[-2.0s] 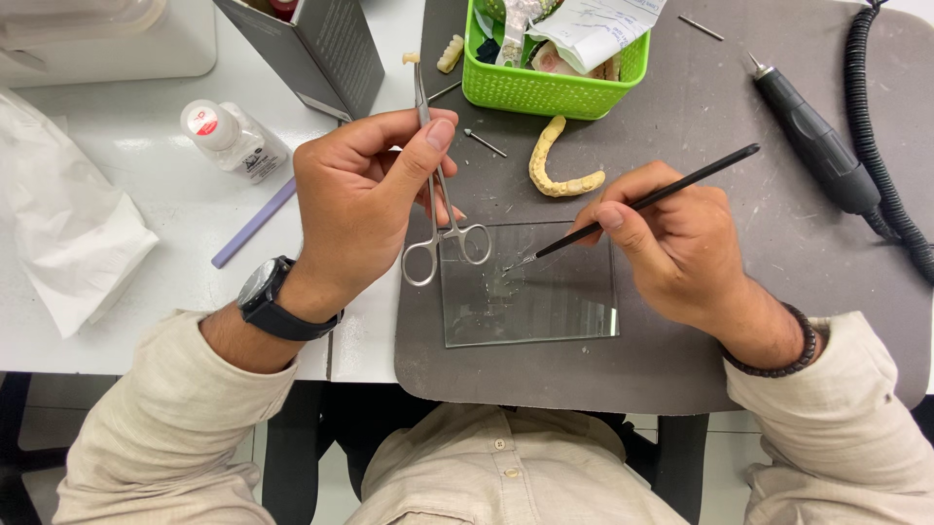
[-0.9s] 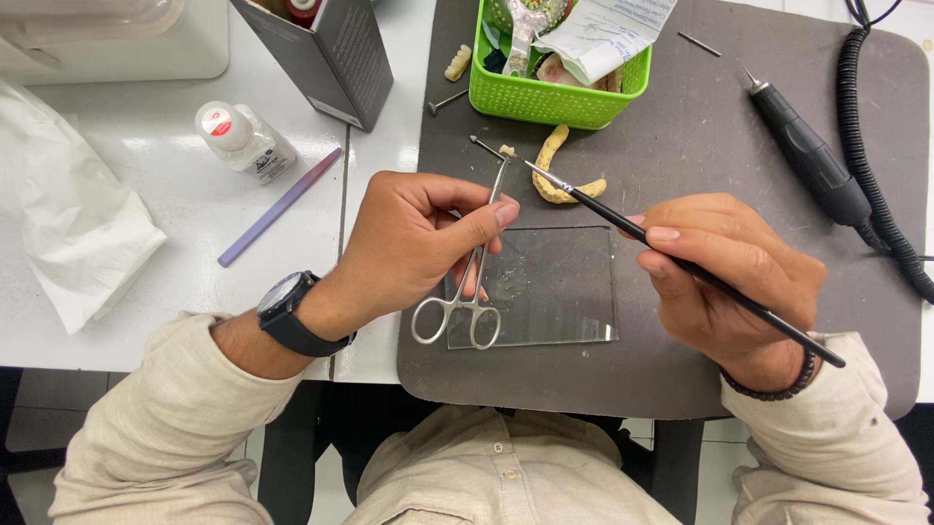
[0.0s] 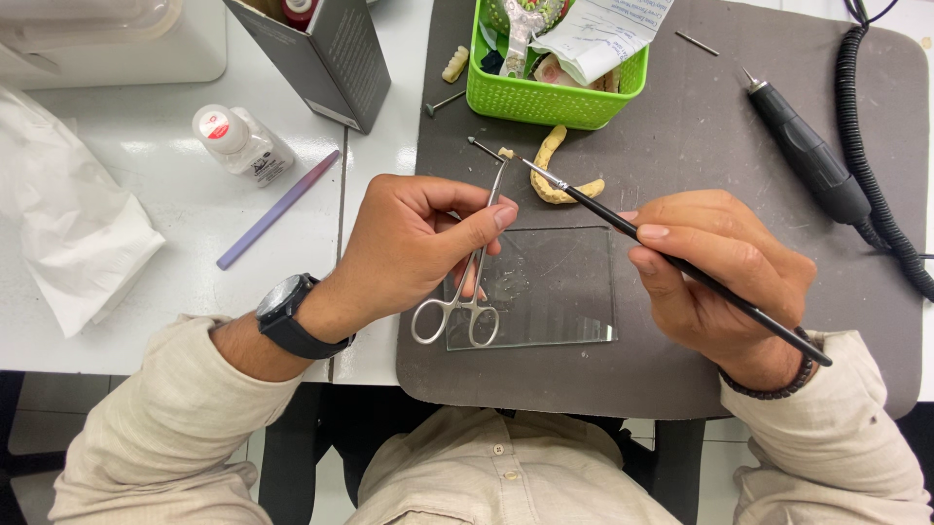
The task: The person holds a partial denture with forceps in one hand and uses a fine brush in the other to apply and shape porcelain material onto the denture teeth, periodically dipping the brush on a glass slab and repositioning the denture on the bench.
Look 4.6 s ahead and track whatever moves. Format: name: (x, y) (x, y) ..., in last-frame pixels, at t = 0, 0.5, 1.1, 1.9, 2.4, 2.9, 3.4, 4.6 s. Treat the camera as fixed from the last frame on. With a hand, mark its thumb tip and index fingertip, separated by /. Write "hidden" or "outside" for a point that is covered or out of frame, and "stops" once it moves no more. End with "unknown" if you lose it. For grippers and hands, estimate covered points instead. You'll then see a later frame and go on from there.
black fine brush: (677, 261) (673, 262) (674, 263) (669, 264) (679, 264) (672, 267) (670, 268) (667, 241)
metal forceps: (476, 260) (477, 260) (477, 260) (477, 260) (476, 259) (474, 261) (473, 260) (541, 176)
small porcelain denture piece: (506, 152) (505, 152) (506, 149) (507, 150) (505, 148) (503, 152) (501, 151) (497, 44)
left hand: (502, 216)/(509, 219) (503, 215)/(510, 218) (504, 217)/(511, 217) (505, 217)/(512, 217) (502, 214)/(510, 215) (500, 217)/(508, 217) (500, 217)/(508, 217) (544, 131)/(559, 122)
right hand: (628, 242)/(656, 222) (626, 246)/(657, 226) (627, 248)/(654, 228) (622, 249)/(649, 232) (627, 245)/(658, 227) (624, 249)/(652, 233) (622, 249)/(650, 233) (577, 251)/(629, 251)

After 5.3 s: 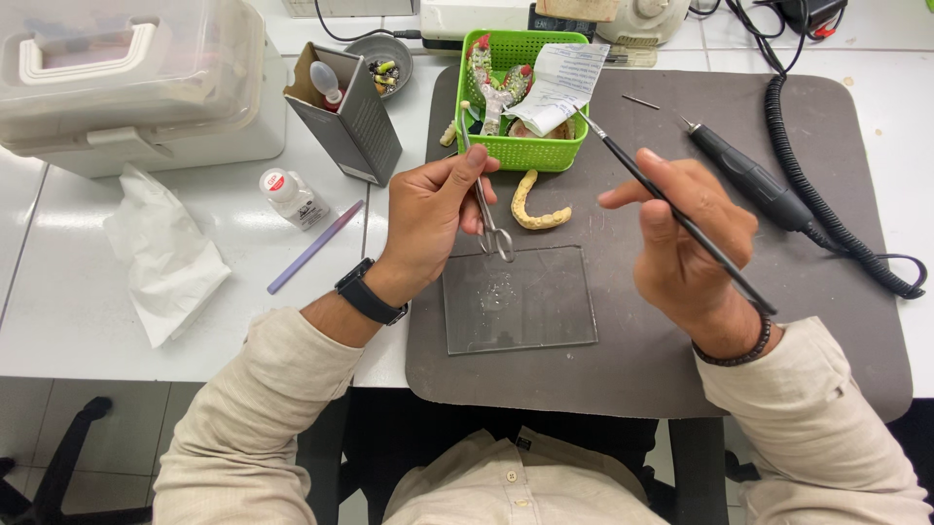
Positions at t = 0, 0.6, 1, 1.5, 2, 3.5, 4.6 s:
black fine brush: (671, 207) (654, 226) (652, 224) (649, 223) (643, 224) (645, 231) (652, 236)
metal forceps: (480, 190) (485, 213) (485, 214) (486, 216) (485, 217) (487, 207) (487, 207)
small porcelain denture piece: (466, 105) (506, 134) (514, 143) (515, 146) (516, 148) (517, 154) (518, 157)
left hand: (474, 155)/(498, 169) (499, 178)/(514, 184) (502, 183)/(512, 184) (504, 187)/(514, 189) (504, 188)/(514, 194) (510, 192)/(505, 189) (509, 194)/(506, 187)
right hand: (645, 199)/(640, 161) (609, 204)/(619, 189) (602, 206)/(623, 191) (601, 204)/(622, 192) (595, 204)/(615, 192) (598, 208)/(616, 199) (601, 210)/(619, 205)

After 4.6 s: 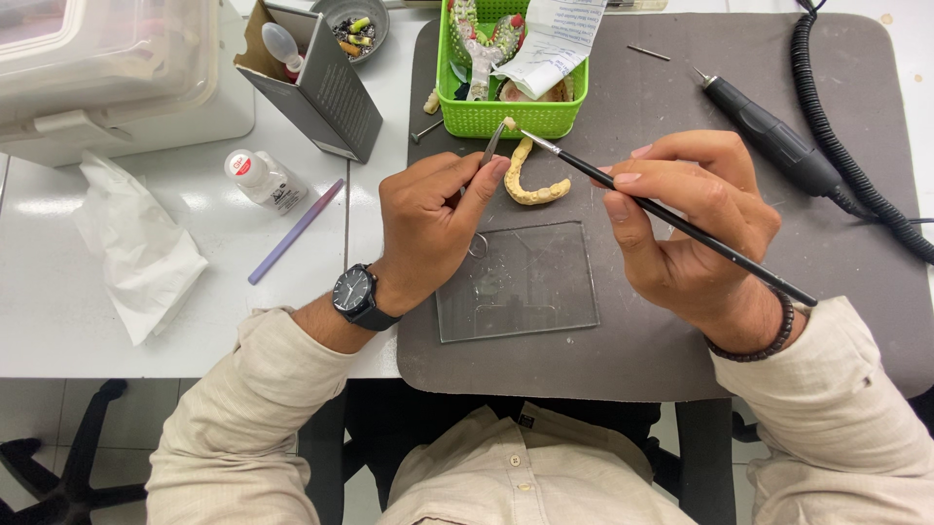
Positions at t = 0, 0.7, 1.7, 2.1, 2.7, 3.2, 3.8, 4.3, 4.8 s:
black fine brush: (667, 216) (672, 217) (698, 232) (718, 233) (700, 229) (684, 235) (685, 245) (681, 239) (690, 241)
metal forceps: (476, 182) (480, 180) (486, 158) (491, 152) (488, 166) stops
small porcelain denture piece: (509, 122) (513, 126) (513, 138) (506, 155) (502, 160) stops
left hand: (500, 167)/(497, 159) (504, 168)/(499, 158) (500, 166)/(496, 143) (496, 165)/(500, 137) (499, 172)/(496, 161) stops
right hand: (607, 185)/(628, 179) (614, 181)/(636, 177) (638, 199)/(668, 192) (645, 211)/(668, 193) (626, 204)/(641, 187) (605, 214)/(626, 194) (604, 214)/(623, 201) (603, 212)/(623, 197) (607, 207)/(632, 196)

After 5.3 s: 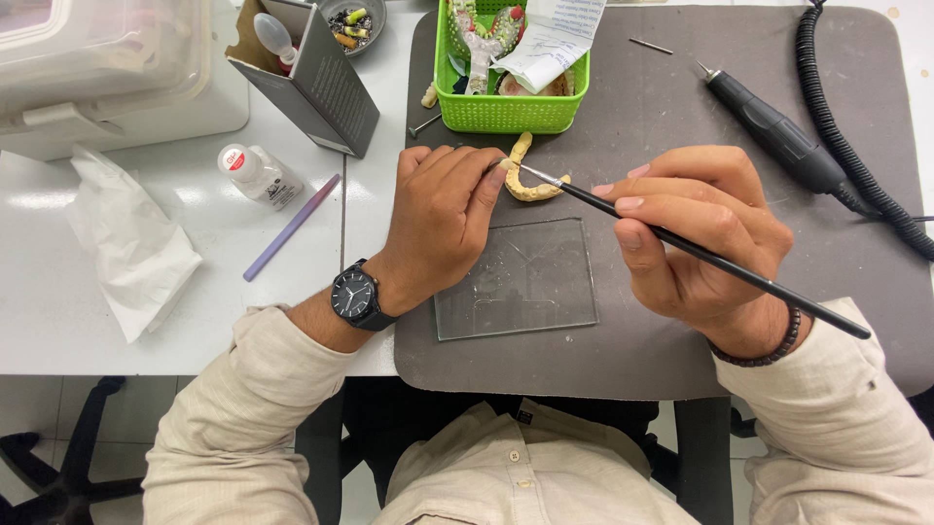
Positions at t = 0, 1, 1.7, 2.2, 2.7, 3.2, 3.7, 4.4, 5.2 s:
right hand: (610, 212)/(632, 204) (602, 209)/(621, 204) (607, 211)/(626, 207) (611, 212)/(629, 209) (609, 212)/(628, 204) (602, 213)/(623, 203) (607, 211)/(626, 207) (602, 218)/(622, 213) (793, 479)/(809, 441)

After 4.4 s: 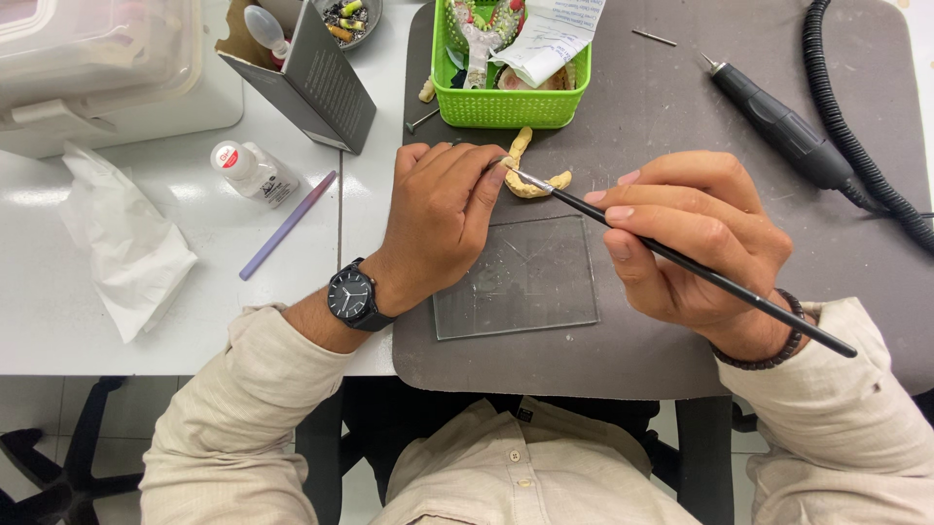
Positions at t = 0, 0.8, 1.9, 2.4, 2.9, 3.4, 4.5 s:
black fine brush: (682, 261) hidden (738, 184) (720, 234) (710, 285) (714, 300) (712, 295)
metal forceps: (492, 163) (490, 156) (496, 156) (502, 165) (508, 173) stops
small porcelain denture piece: (508, 162) (504, 153) (509, 159) (495, 164) (527, 177) stops
left hand: (501, 171)/(503, 157) (500, 161)/(503, 152) (498, 169)/(507, 132) (491, 174)/(500, 145) (498, 183)/(512, 157) stops
right hand: (605, 219)/(625, 214) (802, 493)/(818, 451) (721, 200)/(700, 152) (660, 224)/(654, 192) (621, 253)/(628, 227) (613, 264)/(623, 237) (617, 257)/(626, 234)

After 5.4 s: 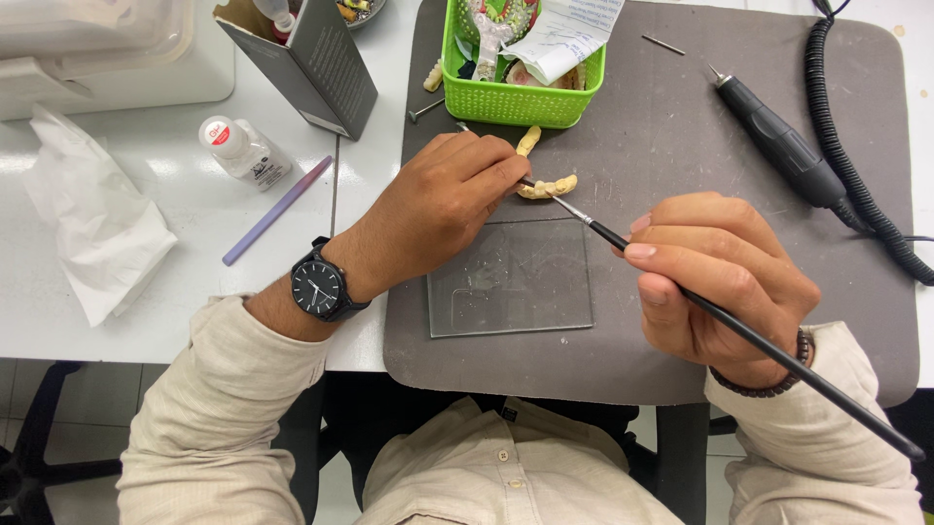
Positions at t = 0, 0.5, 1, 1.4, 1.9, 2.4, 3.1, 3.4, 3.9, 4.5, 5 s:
black fine brush: (734, 324) (716, 322) (731, 324) (735, 324) (749, 312) (753, 276) (711, 268) (712, 273) (711, 276) (721, 282) (721, 285)
metal forceps: (522, 181) (523, 182) (523, 182) (523, 182) (523, 180) (485, 137) (490, 212) (496, 214) stops
small porcelain denture piece: (540, 187) (542, 190) (542, 189) (542, 189) (543, 187) (488, 118) (533, 121) (537, 127) (538, 129) stops
left hand: (513, 191)/(528, 166) (512, 193)/(527, 168) (513, 192)/(525, 167) (514, 194)/(526, 169) (513, 196)/(528, 165) (499, 152)/(516, 106) (500, 183)/(545, 189) (506, 187)/(550, 193) stops
right hand: (636, 272)/(647, 253) (625, 272)/(635, 253) (633, 274)/(643, 256) (637, 270)/(647, 251) (685, 272)/(703, 251) (698, 236)/(715, 223) (667, 240)/(686, 221) (658, 240)/(675, 224) (659, 238)/(672, 227) (667, 238)/(678, 227) (663, 244)/(680, 228)

